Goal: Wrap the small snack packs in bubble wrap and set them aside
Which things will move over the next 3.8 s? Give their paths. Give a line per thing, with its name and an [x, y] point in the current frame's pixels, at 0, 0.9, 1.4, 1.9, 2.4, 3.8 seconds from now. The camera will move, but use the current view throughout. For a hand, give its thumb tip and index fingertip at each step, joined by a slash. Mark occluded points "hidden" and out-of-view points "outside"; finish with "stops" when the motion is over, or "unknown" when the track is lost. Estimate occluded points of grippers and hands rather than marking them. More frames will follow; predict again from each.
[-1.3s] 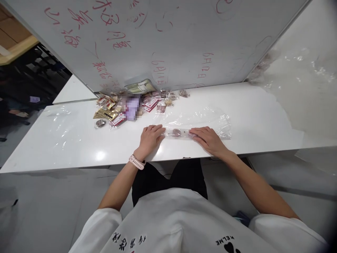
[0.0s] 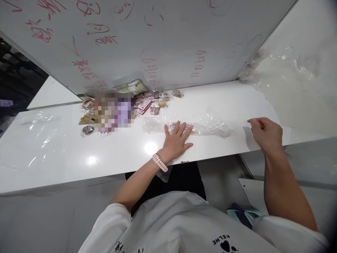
clear wrap with brown snack: [184, 127] [177, 127] [173, 127] [181, 125] [185, 127] [181, 120]
left hand: [192, 144]/[193, 127] [193, 142]/[191, 129] [163, 142]/[166, 137] [187, 132]/[185, 120] [177, 135]/[185, 125] [178, 119]/[176, 114]
right hand: [244, 122]/[244, 123] [190, 137]/[184, 125] [182, 141]/[176, 130] [183, 142]/[177, 133] [195, 136]/[185, 133] [188, 121]/[186, 122]

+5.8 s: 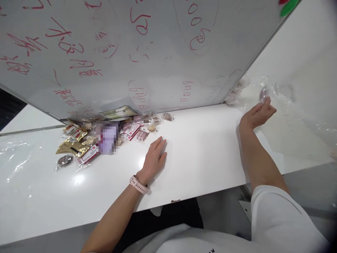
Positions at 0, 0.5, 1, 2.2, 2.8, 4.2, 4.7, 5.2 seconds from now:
stack of clear plastic sheets: hidden hidden hidden [194, 155] [183, 158] outside [33, 194] outside
left hand: [164, 152]/[167, 140] [165, 152]/[169, 143] [166, 152]/[169, 145] [173, 172]/[173, 156] [149, 159]/[136, 146] unknown

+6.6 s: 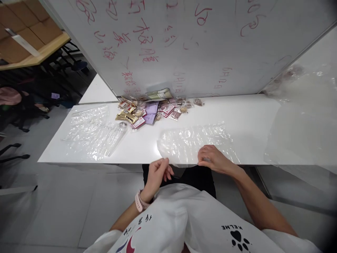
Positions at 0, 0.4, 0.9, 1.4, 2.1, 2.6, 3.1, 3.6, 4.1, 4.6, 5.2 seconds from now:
clear plastic wrap sheet: [195, 145] [191, 144] [189, 143] [189, 143] [189, 143] [189, 143] [189, 143] [191, 141] [177, 142] [175, 141] [179, 142]
small reddish-brown snack pack: [175, 115] [175, 115] [176, 114] [183, 111] [188, 147] [186, 145] [182, 143] [182, 143] hidden hidden hidden
small yellowish snack pack: [184, 110] [184, 110] hidden hidden [187, 108] [198, 142] [195, 145] [195, 145] hidden hidden hidden
left hand: [169, 157]/[171, 170] [187, 157]/[188, 146] [186, 160]/[187, 151] [186, 157]/[189, 155] [190, 154]/[191, 144] [182, 153]/[188, 144] [193, 165]/[196, 148] [196, 165]/[199, 147] [193, 163]/[195, 146] [161, 150]/[154, 140] [173, 150]/[169, 154]
right hand: [195, 162]/[201, 165] [190, 128]/[189, 129] [174, 117]/[172, 114] [188, 115]/[180, 110] [184, 110]/[188, 106] [194, 139]/[196, 136] [226, 151]/[236, 145] [219, 143]/[224, 149] [190, 155]/[184, 144] [184, 152]/[181, 144] [184, 150]/[181, 144]

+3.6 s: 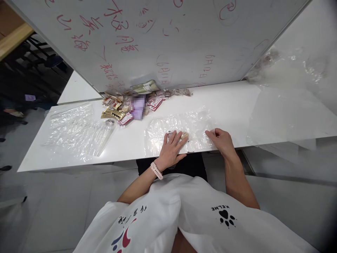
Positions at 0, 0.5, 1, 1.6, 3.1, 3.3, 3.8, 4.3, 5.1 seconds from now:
clear plastic wrap sheet: [180, 132] [166, 134] [164, 134] [168, 134] [182, 136] [183, 137] [184, 136] [186, 131] [180, 132]
left hand: [187, 154]/[188, 137] [183, 153]/[183, 137] [151, 144]/[143, 135] [162, 143]/[159, 147] [172, 155]/[183, 145] [176, 155]/[182, 145] [180, 144]/[181, 143] [179, 126]/[181, 126] [179, 129]/[172, 120]
right hand: [206, 131]/[211, 137] [179, 146]/[173, 136] [174, 144]/[170, 136] [174, 142]/[171, 136] [189, 160]/[180, 138] [188, 153]/[181, 140] [190, 143]/[186, 145] [190, 130]/[192, 124] [181, 126]/[184, 129]

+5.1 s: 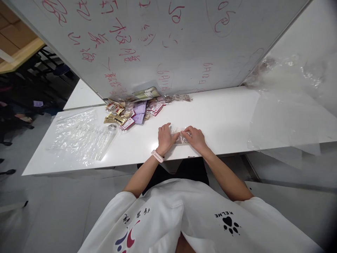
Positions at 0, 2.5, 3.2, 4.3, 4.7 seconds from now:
clear plastic wrap sheet: [282, 123] hidden [282, 128] [197, 128] [208, 115]
left hand: [179, 133]/[172, 125] [198, 122]/[201, 123] [197, 123]/[201, 123] [176, 149]/[172, 136] [180, 140]/[178, 130]

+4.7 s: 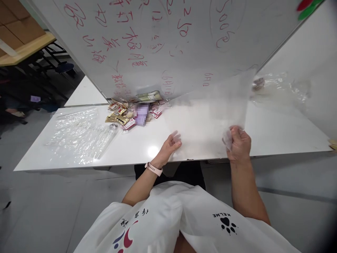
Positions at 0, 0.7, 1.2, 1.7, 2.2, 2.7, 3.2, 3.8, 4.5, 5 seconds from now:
clear plastic wrap sheet: [208, 119] [175, 143] [180, 141] [185, 139] stops
red and white snack packet: [129, 124] [129, 124] [129, 124] [129, 124] [130, 121] [132, 116] [145, 121] [167, 131] [166, 139] [165, 139]
small round tan snack pack: hidden hidden hidden hidden hidden hidden hidden [183, 144] [186, 105] [187, 106]
left hand: [181, 142]/[179, 132] [156, 145]/[155, 149] [154, 144]/[154, 147] [137, 130]/[131, 117] [128, 122]/[129, 121] [131, 120]/[130, 119] [147, 123]/[146, 122] [170, 132]/[169, 135] [131, 119]/[133, 111] [142, 119]/[140, 113]
right hand: [232, 127]/[228, 130] [198, 139]/[201, 132] [203, 139]/[202, 139] [187, 141]/[187, 135] [187, 141]/[187, 135] [187, 141]/[187, 135] [187, 141]/[186, 135] [182, 147]/[181, 137] [183, 105]/[187, 103] [166, 142]/[164, 134]

